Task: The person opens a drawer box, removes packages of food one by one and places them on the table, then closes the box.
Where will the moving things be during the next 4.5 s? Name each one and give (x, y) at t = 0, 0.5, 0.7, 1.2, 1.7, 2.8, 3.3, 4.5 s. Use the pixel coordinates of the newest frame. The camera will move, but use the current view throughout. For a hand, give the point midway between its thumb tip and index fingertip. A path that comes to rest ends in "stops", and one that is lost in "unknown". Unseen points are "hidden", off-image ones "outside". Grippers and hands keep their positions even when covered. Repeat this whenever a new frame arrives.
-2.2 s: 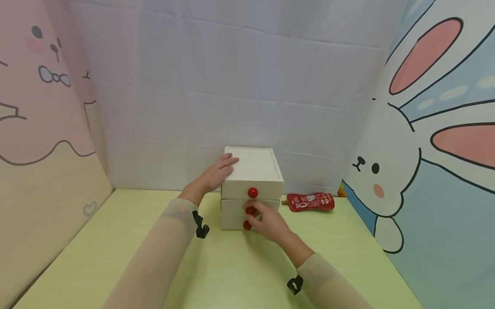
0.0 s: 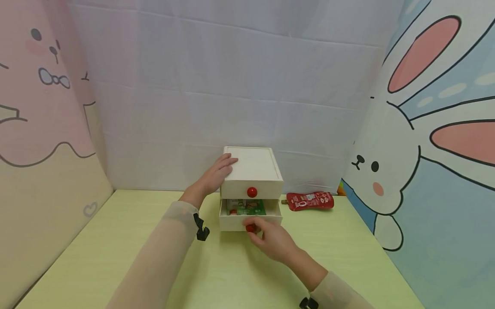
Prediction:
white middle drawer with red knob: (250, 221) (251, 225) (252, 227) (252, 230) (252, 233) (254, 247) (254, 251) (254, 252)
right hand: (245, 231) (247, 235) (247, 237) (248, 241) (248, 246) (249, 260) (250, 265) (245, 224)

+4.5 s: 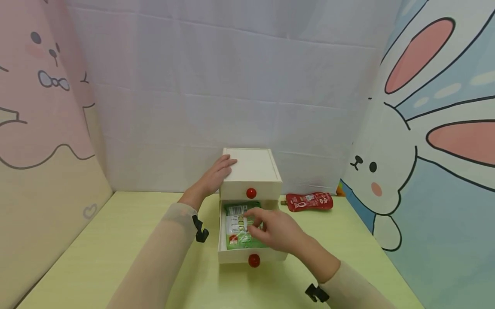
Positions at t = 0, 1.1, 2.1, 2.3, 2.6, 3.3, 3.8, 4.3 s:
green and brown seasoning packet: (242, 226) (242, 227) (244, 213) (244, 211) (256, 217) (275, 201) (310, 192) (327, 206)
right hand: (244, 224) (242, 234) (249, 217) (252, 209) (257, 202) (291, 187) (330, 177) (337, 189)

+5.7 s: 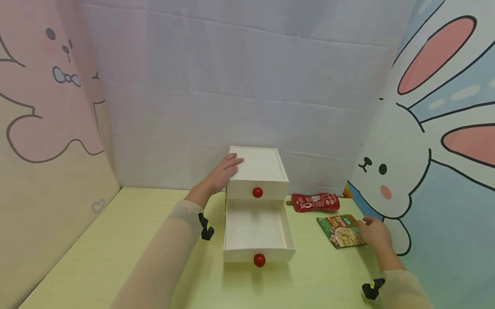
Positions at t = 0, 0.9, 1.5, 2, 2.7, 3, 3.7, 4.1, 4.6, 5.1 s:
white middle drawer with red knob: (259, 252) (259, 252) (259, 252) (259, 252) (259, 252) (261, 255) (261, 254) (261, 252) (259, 244) (259, 240)
green and brown seasoning packet: (342, 231) (360, 237) stops
right hand: (362, 220) (316, 208) (296, 213) (282, 234) (262, 267) (258, 270) (255, 269) (254, 266) (254, 258) (253, 252)

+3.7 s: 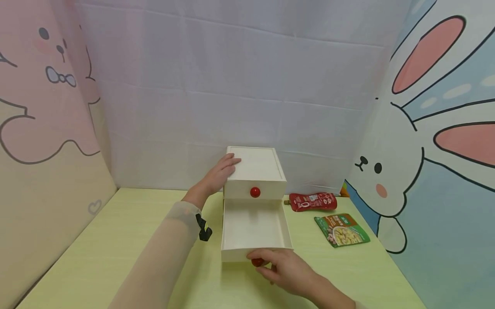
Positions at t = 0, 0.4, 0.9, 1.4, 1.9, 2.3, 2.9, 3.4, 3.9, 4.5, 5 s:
white middle drawer with red knob: (256, 251) (256, 249) (254, 242) (254, 238) (254, 232) (254, 229) (254, 224) (253, 218) (252, 213) (252, 209) (251, 207)
right hand: (249, 265) (249, 262) (248, 254) (247, 249) (247, 243) (248, 239) (248, 233) (248, 226) (247, 220) (247, 214) (246, 212)

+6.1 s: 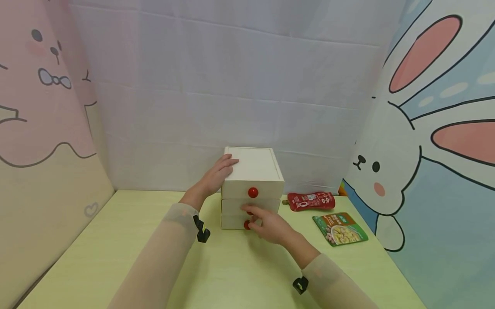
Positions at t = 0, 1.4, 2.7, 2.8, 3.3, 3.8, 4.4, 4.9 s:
white bottom drawer with red knob: (246, 222) (247, 222) (248, 224) (248, 225) (248, 229) (249, 233) (248, 238) (249, 241)
right hand: (244, 218) (244, 230) (244, 231) (244, 231) (244, 237) (244, 244) (244, 250) (243, 252)

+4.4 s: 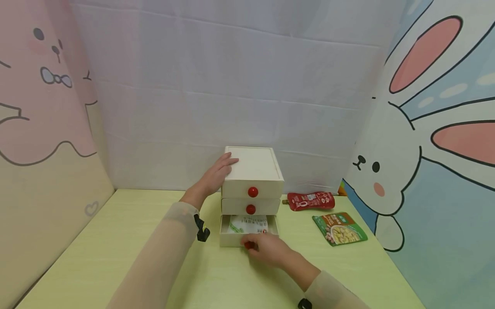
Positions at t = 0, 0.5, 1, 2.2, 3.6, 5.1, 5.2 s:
white bottom drawer with red knob: (248, 238) (248, 240) (249, 239) (250, 251) (250, 269) (250, 275) (250, 275)
right hand: (243, 249) (243, 251) (244, 249) (246, 266) (245, 286) (245, 289) (246, 279)

